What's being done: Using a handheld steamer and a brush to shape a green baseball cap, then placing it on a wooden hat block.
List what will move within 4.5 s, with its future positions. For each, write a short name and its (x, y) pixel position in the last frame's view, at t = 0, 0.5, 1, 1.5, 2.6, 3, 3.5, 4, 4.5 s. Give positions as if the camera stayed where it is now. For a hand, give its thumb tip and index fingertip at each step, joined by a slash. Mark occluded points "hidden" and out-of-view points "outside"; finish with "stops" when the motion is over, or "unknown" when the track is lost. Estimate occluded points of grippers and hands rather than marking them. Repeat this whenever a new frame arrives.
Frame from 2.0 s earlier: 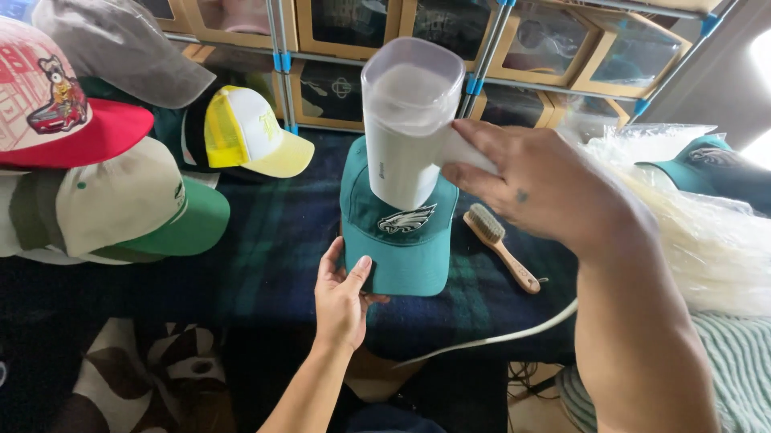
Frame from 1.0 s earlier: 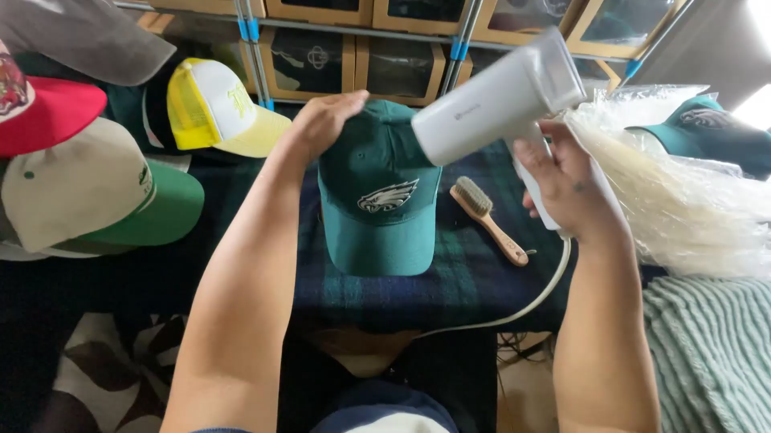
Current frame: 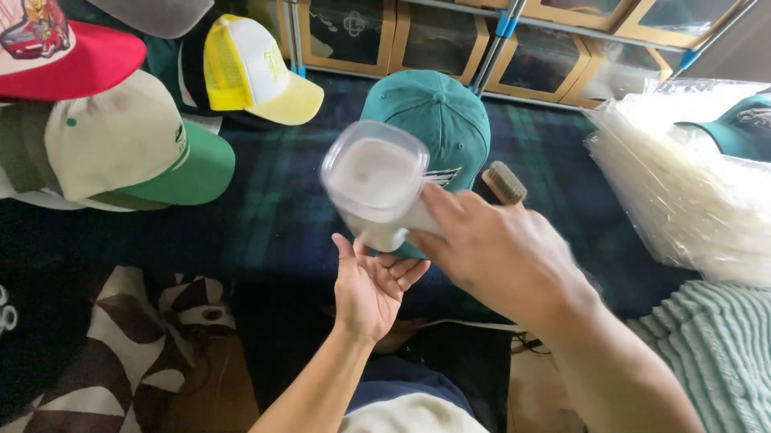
white handheld steamer: (379, 192) (305, 182) (519, 221) (512, 219) (434, 198) (537, 220) (557, 217) (555, 107) (544, 175)
left hand: (334, 236)/(383, 216) (319, 242)/(370, 220) (367, 235)/(377, 221) (361, 236)/(377, 217) (346, 237)/(376, 219) (371, 234)/(379, 222) (371, 169)/(339, 139) (379, 71)/(388, 65) (359, 73)/(356, 71)
right hand: (412, 238)/(433, 206) (357, 212)/(369, 187) (529, 254)/(548, 271) (522, 258)/(540, 275) (459, 233)/(473, 215) (543, 248)/(544, 256) (547, 248)/(544, 247) (543, 156)/(545, 165) (551, 197)/(530, 214)

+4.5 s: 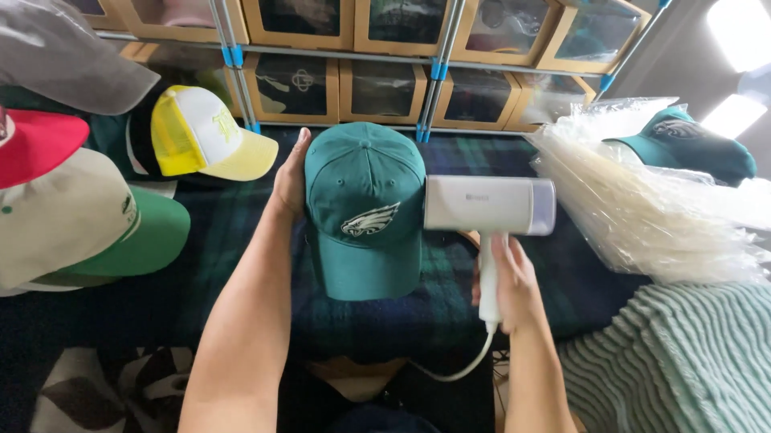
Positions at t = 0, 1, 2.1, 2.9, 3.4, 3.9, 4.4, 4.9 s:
white handheld steamer: (488, 207) (477, 194) (482, 135) (393, 73) (416, 71) (480, 164) (482, 125) (493, 197)
left hand: (307, 132)/(307, 129) (300, 139)/(299, 136) (309, 141)/(308, 137) (308, 138)/(317, 145) (308, 139)/(311, 144) stops
right hand: (496, 227)/(482, 244) (490, 210)/(478, 219) (491, 165)/(491, 169) (415, 90)/(436, 91) (433, 80)/(454, 90) (493, 176)/(487, 185) (500, 148)/(492, 158) (505, 222)/(491, 211)

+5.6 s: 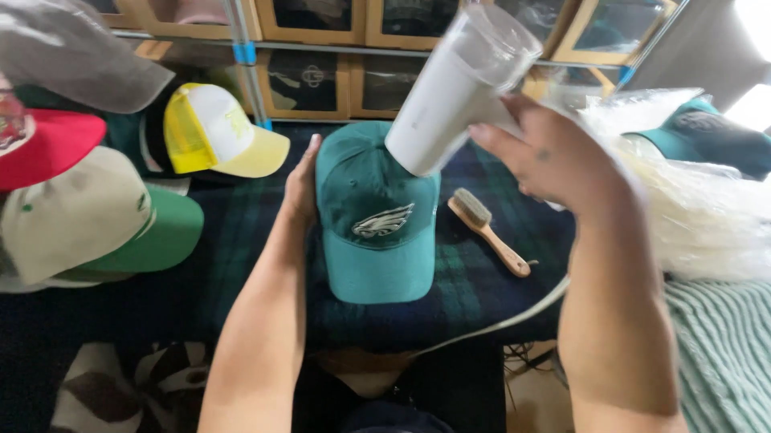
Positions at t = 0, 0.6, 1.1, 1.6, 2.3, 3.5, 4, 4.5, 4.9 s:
white handheld steamer: (458, 94) (492, 256) (472, 86) (363, 131) (401, 126) (352, 122) (290, 234) (329, 168) (426, 100)
left hand: (322, 144)/(321, 139) (320, 137)/(323, 135) (320, 132)/(324, 134) (404, 216)/(380, 163) (394, 192)/(357, 172) (337, 189)/(317, 195) (335, 235)/(307, 240) (346, 217)/(313, 214) (382, 177)/(366, 166)
right hand: (480, 137)/(489, 120) (469, 289)/(484, 268) (490, 125)/(499, 122) (342, 235)/(373, 175) (403, 132)/(381, 128) (411, 124)/(392, 121) (385, 119)/(383, 116) (393, 119)/(386, 114) (393, 117)/(379, 117)

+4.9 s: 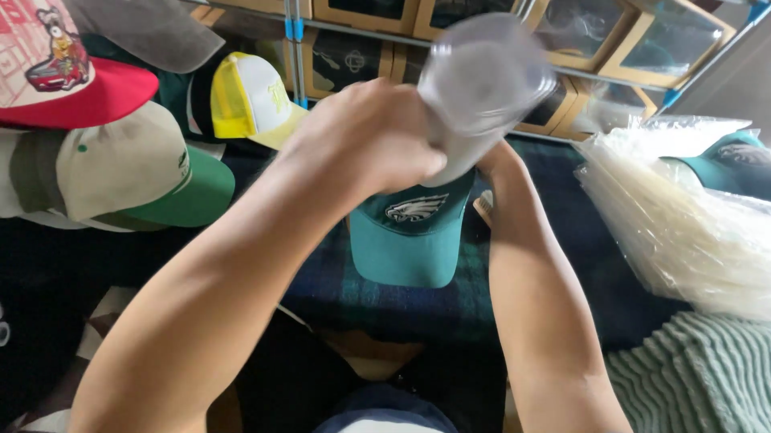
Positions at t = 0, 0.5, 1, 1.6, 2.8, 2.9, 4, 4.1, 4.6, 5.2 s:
white handheld steamer: (479, 96) (307, 215) (302, 201) (294, 144) (485, 60) (460, 51) (491, 60) (449, 49) (366, 54) (288, 157)
left hand: (424, 166)/(407, 154) (329, 219)/(325, 233) (318, 226)/(318, 245) (302, 169)/(295, 185) (444, 78)/(450, 52) (417, 69)/(416, 46) (446, 73)/(446, 54) (415, 62)/(413, 43) (339, 83)/(327, 70) (310, 185)/(297, 190)
right hand: (435, 113)/(420, 112) (441, 108)/(430, 112) (435, 106)/(424, 113) (426, 102)/(417, 109) (492, 134)/(477, 128) (493, 130)/(470, 126) (470, 146)/(464, 148) (469, 146)/(463, 148) (452, 120)/(438, 110) (452, 118)/(432, 111)

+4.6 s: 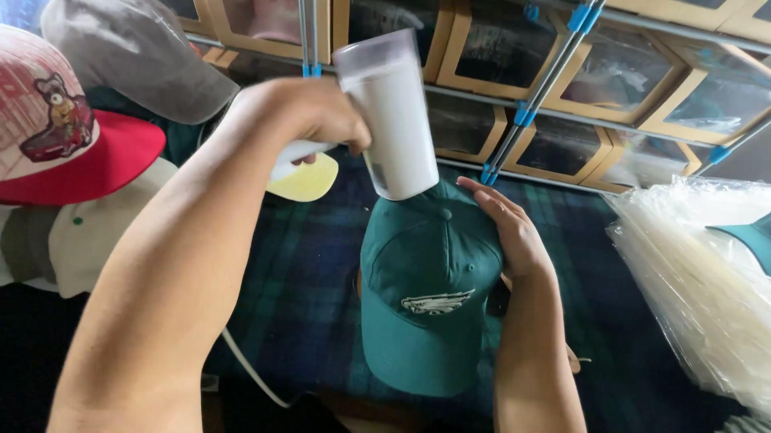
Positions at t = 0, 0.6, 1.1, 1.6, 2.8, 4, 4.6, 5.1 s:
white handheld steamer: (388, 118) (297, 230) (493, 129) (464, 116) (303, 210) (372, 282) (521, 213) (588, 180)
left hand: (357, 151)/(344, 129) (320, 262)/(306, 265) (444, 148)/(445, 113) (423, 143)/(413, 120) (303, 244)/(295, 252) (369, 322)/(332, 313) (437, 261)/(426, 245) (547, 208)/(531, 160)
right hand: (481, 192)/(465, 175) (482, 191)/(458, 178) (508, 185)/(472, 179) (527, 183)/(469, 182) (527, 183)/(465, 182) (488, 196)/(462, 187) (502, 193)/(473, 184) (505, 225)/(485, 217)

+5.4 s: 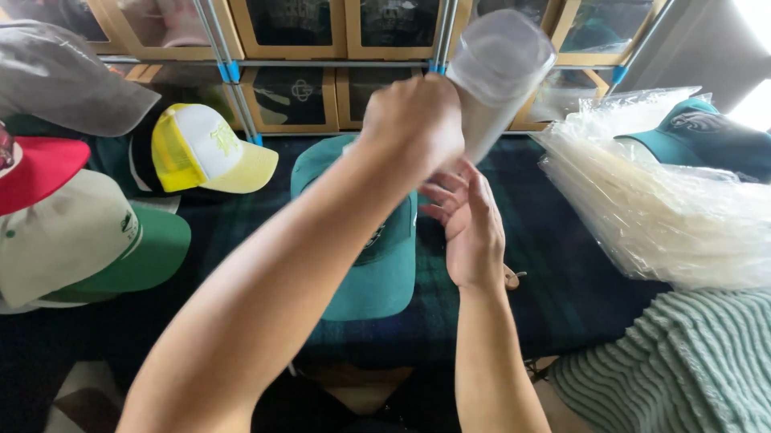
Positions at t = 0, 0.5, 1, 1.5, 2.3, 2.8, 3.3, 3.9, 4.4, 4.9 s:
white handheld steamer: (492, 87) (542, 173) (461, 136) (469, 158) (511, 206) (151, 227) (217, 204) (207, 210) stops
wooden brush: (510, 278) (510, 278) (510, 278) (510, 278) (510, 278) (510, 278) (510, 278) (459, 240) (259, 187) (447, 205)
left hand: (455, 142)/(440, 105) (483, 288)/(504, 231) (315, 165)/(309, 142) (301, 165)/(307, 141) (273, 191)/(275, 165) (262, 295)/(267, 257) (234, 218)/(237, 229) (265, 215)/(251, 207) (288, 177)/(291, 152) (285, 181)/(296, 162)
right hand: (471, 179)/(449, 168) (500, 210)/(501, 178) (458, 183)/(462, 178) (478, 178)/(472, 197) (504, 235)/(505, 236) (252, 309)/(269, 251) (413, 191)/(422, 174) (489, 250)/(490, 222) (379, 209)/(372, 179) (478, 228)/(475, 218)

